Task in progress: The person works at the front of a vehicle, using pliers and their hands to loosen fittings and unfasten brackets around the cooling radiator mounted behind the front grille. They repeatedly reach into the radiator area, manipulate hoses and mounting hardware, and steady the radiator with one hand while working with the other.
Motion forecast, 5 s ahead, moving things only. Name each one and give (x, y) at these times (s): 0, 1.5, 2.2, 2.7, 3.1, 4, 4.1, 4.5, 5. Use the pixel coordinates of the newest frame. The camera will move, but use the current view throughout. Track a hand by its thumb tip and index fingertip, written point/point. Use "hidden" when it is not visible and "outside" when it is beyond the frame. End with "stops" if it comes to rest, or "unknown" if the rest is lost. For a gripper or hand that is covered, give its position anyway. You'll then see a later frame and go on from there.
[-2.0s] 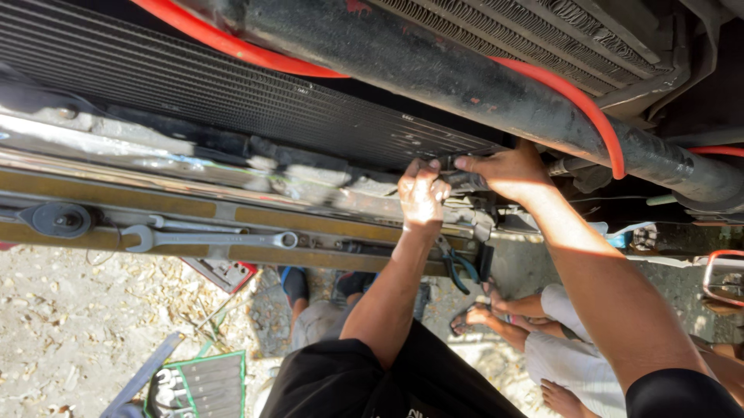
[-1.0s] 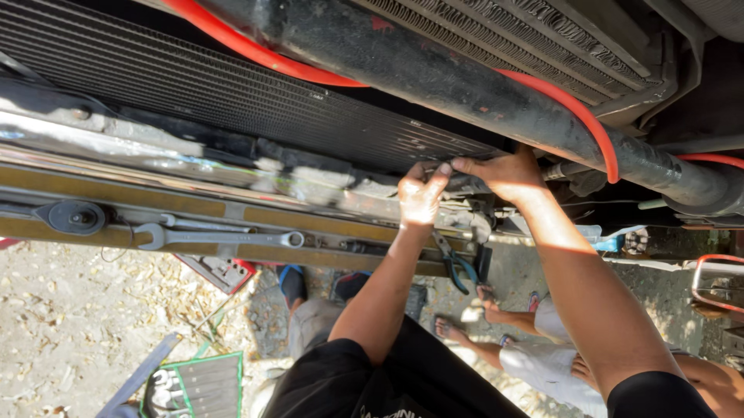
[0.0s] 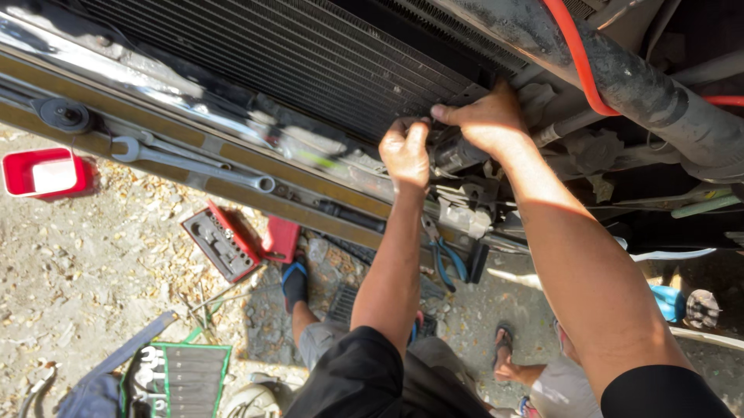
black finned radiator (condenser): (285, 49) (277, 41) (284, 50) (297, 58) (294, 56) (294, 54) (294, 52) (296, 57) (287, 48)
left hand: (421, 123)/(427, 125) (429, 124)/(427, 142) (384, 111)/(398, 125) (374, 68)/(396, 73) (376, 61)/(399, 77) (379, 51)/(400, 73) (378, 51)/(399, 73) (377, 59)/(394, 68) (386, 57)/(401, 81)
right hand: (436, 111)/(468, 82) (456, 142)/(442, 125) (479, 137)/(446, 125) (490, 131)/(446, 111) (476, 120)/(445, 103) (482, 127)/(447, 100) (484, 126)/(451, 99) (482, 125)/(451, 104) (479, 136)/(458, 114)

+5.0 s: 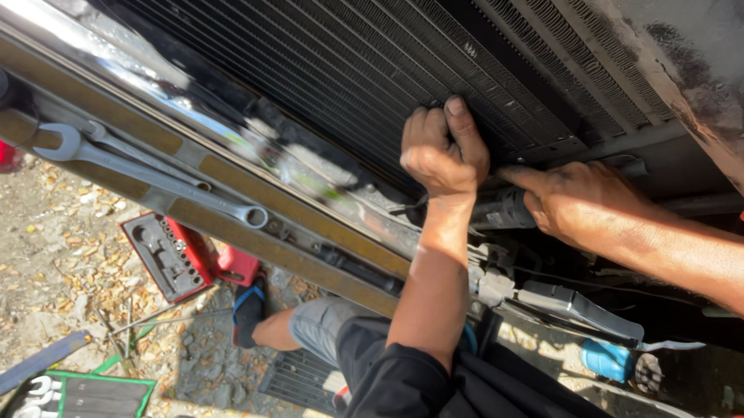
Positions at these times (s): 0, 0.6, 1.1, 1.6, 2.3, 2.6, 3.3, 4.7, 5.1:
black finned radiator (condenser): (320, 58) (321, 76) (321, 69) (325, 68) (322, 74) (326, 75) (319, 62) (286, 37) (302, 37)
left hand: (451, 97)/(455, 127) (448, 105)/(453, 135) (436, 122)/(453, 133) (440, 112)/(446, 132) (444, 119)/(451, 135) (444, 120)/(451, 135) (447, 115)/(449, 135) (452, 173)/(433, 172) (450, 169)/(452, 174)
right hand: (527, 204)/(502, 174) (511, 208)/(504, 176) (499, 211)/(499, 173) (552, 209)/(577, 162) (520, 200)/(534, 195) (519, 204)/(513, 169) (513, 197)/(512, 176) (467, 182)/(476, 197) (467, 175)/(479, 182)

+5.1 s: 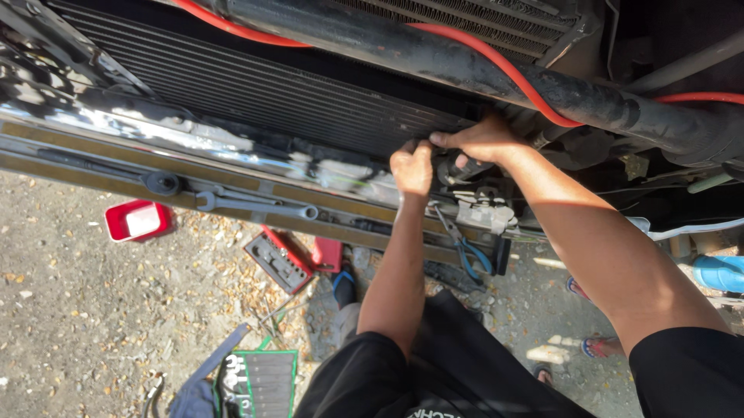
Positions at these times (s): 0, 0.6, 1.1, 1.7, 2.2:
black finned radiator (condenser): (296, 93) (293, 99) (286, 102) stops
left hand: (425, 139)/(432, 141) (427, 149)/(433, 154) stops
right hand: (433, 141)/(451, 141) (433, 142)/(452, 143) (435, 148)/(453, 153) (440, 150)/(455, 156) (435, 146)/(458, 144)

